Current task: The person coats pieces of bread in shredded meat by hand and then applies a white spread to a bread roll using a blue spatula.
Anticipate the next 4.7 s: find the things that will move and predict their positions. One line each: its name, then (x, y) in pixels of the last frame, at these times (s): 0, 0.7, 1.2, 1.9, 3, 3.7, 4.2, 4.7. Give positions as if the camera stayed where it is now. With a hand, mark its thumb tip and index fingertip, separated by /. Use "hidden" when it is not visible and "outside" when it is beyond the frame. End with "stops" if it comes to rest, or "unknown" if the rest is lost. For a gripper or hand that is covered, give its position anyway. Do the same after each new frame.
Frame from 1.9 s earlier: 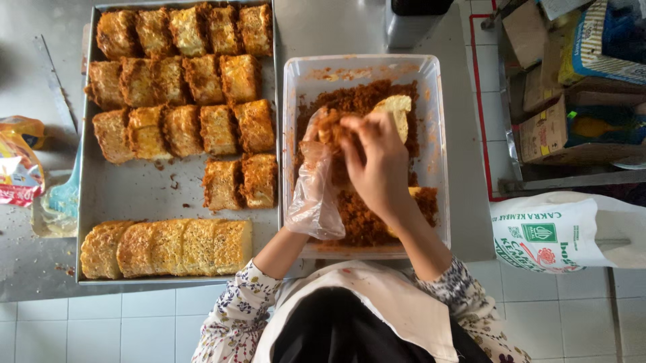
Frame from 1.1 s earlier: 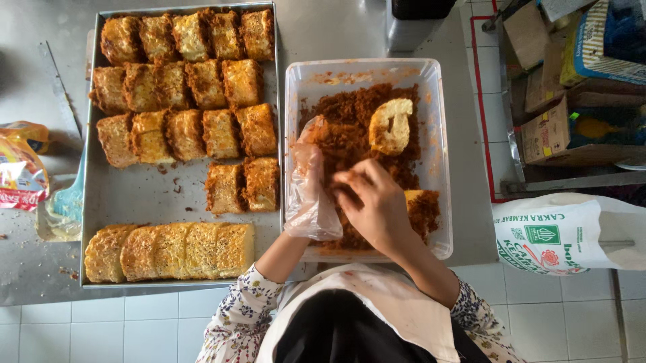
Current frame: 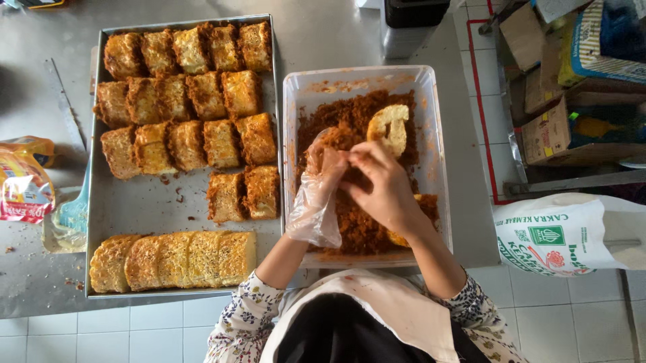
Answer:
meat-coated bread roll: (333, 153) (366, 177) (378, 184) (177, 201) (193, 205) stops
left hand: (345, 166)/(344, 148) (352, 181)/(343, 160) (325, 163)/(337, 146) (176, 194)/(158, 169) (356, 126)/(352, 134) (361, 126)/(367, 117) (369, 106)/(363, 103) (377, 129)/(382, 125)
right hand: (343, 181)/(345, 160) (352, 226)/(386, 132) (360, 217)/(421, 140) (405, 208)/(440, 138) (380, 138)/(377, 115) (397, 123)/(382, 109) (386, 110)/(384, 105) (397, 156)/(403, 150)

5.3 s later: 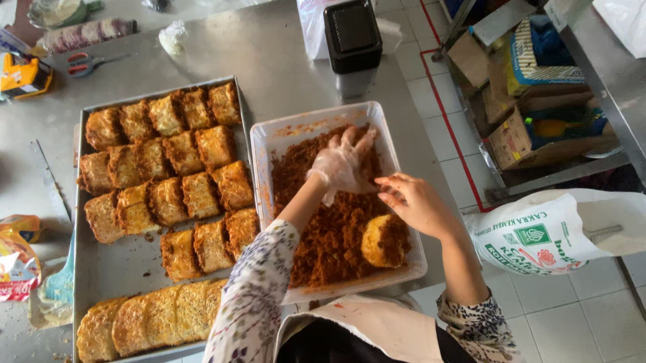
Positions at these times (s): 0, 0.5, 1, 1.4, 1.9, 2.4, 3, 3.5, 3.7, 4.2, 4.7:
meat-coated bread roll: (357, 167) (338, 207) (324, 218) (322, 218) (321, 220) (323, 221) (327, 221) (324, 220) (321, 225) (325, 225) (326, 221)
left hand: (374, 194)/(370, 131) (343, 236)/(343, 175) (312, 216)/(301, 173) (302, 207)/(296, 171) (299, 199)/(297, 174) (309, 216)/(311, 192) (325, 215)/(324, 203) (305, 197)/(309, 180) (304, 202)/(301, 179) (311, 206)/(305, 180) (333, 227)/(325, 205)
right hand: (381, 199)/(376, 182) (374, 182)/(369, 156) (357, 171)/(327, 159) (328, 197)/(326, 190) (323, 210)/(321, 204) (324, 217)/(326, 208) (330, 195)/(323, 183) (333, 210)/(327, 192) (331, 223)/(310, 208) (325, 203)/(324, 194) (341, 198)/(325, 194)

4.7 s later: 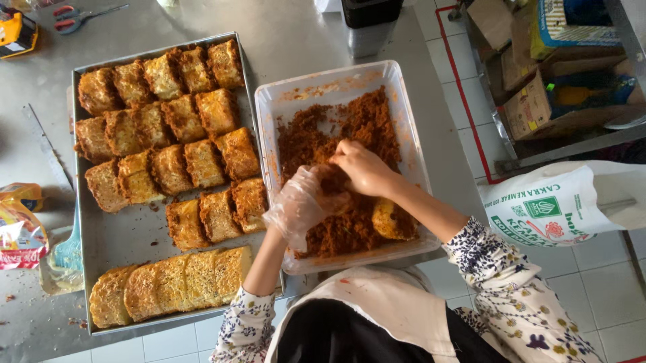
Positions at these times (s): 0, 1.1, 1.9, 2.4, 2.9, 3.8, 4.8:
meat-coated bread roll: (336, 194) (343, 195) (346, 203) (326, 186) (317, 184) (322, 167) (328, 171)
left hand: (343, 199)/(335, 176) (376, 213)/(352, 155) (329, 177)/(324, 159) (317, 190)/(317, 170) (299, 183)/(299, 169) (288, 158)/(317, 162) (301, 171)/(320, 162)
right hand: (351, 170)/(334, 165) (400, 163)/(391, 147) (363, 205)/(369, 124) (354, 186)/(324, 120) (344, 162)/(335, 155) (326, 182)/(325, 165) (341, 186)/(348, 171)

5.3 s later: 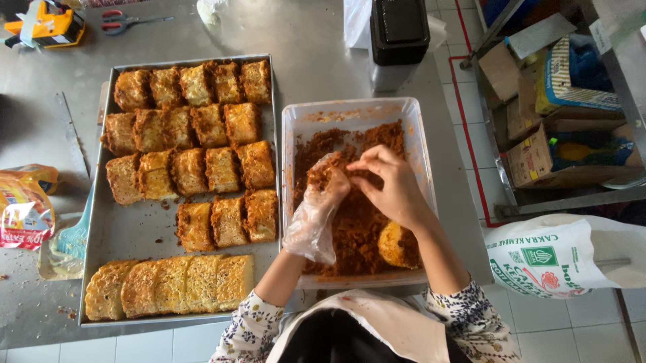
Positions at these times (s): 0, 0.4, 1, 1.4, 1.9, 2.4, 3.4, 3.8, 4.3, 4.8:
meat-coated bread roll: (341, 187) (343, 188) (370, 199) (364, 197) (326, 201) (148, 227) (194, 216) stops
meat-coated bread roll: (400, 246) (400, 246) (400, 246) (400, 246) (400, 246) (400, 246) (388, 238) (350, 221) (334, 221) (339, 217)
left hand: (343, 192)/(345, 171) (336, 199)/(329, 165) (367, 214)/(363, 173) (361, 193)/(355, 154) (321, 187)/(328, 178) (154, 220)/(159, 210) (184, 191)/(146, 170) (296, 181)/(283, 153) (321, 210)/(315, 188) (323, 209)/(324, 181)
right hand: (352, 178)/(351, 166) (361, 229)/(377, 165) (345, 225)/(416, 155) (339, 232)/(392, 158) (394, 203)/(457, 145) (402, 197)/(431, 150) (389, 268)/(364, 214) (354, 254)/(322, 186) (393, 201)/(375, 190) (348, 224)/(346, 200)

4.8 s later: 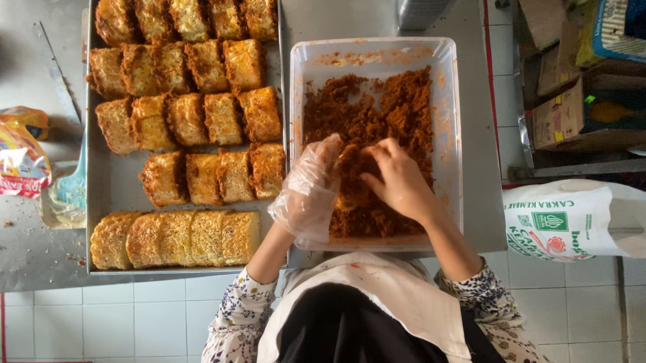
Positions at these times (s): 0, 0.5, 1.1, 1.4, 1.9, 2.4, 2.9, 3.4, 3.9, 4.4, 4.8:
meat-coated bread roll: (351, 179) (358, 185) (351, 168) (372, 154) (363, 158) (353, 153) (357, 156) (360, 153) (357, 154) (351, 154) (350, 157)
left hand: (334, 169)/(336, 138) (391, 196)/(370, 150) (361, 188)/(351, 138) (361, 183)/(343, 134) (348, 156)/(345, 125) (324, 156)/(331, 131) (338, 155)/(344, 134) (338, 157)/(342, 133) (339, 152)/(334, 125) (335, 155)/(335, 129) (346, 175)/(327, 140)
right hand: (359, 186)/(359, 160) (408, 169)/(408, 134) (400, 209)/(385, 182) (402, 160)/(402, 143) (376, 175)/(375, 147) (363, 184)/(365, 149) (359, 158)/(362, 134) (363, 151)/(361, 134) (361, 189)/(364, 166) (362, 163)/(368, 154) (364, 203)/(394, 134)

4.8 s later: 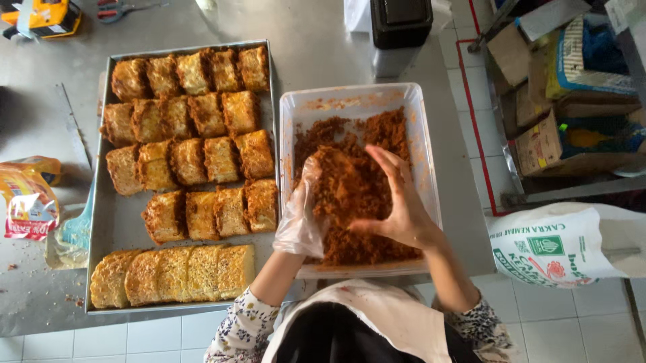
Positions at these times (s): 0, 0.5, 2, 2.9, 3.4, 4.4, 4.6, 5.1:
meat-coated bread roll: (165, 217) (165, 217) (127, 212) (126, 230) stops
meat-coated bread roll: (336, 185) (377, 191) (98, 213) hidden hidden hidden hidden hidden
sesame bread roll: (235, 270) (235, 270) (235, 270) (249, 265) (146, 290) outside outside outside
left hand: (333, 202)/(316, 172) (319, 180)/(318, 164) (117, 203)/(86, 201) (247, 272)/(249, 236) (133, 313)/(145, 258) outside outside outside
right hand: (349, 224)/(371, 160) (367, 201)/(390, 160) (372, 199)/(386, 147) (289, 248)/(293, 206) (118, 267)/(118, 232) outside outside outside

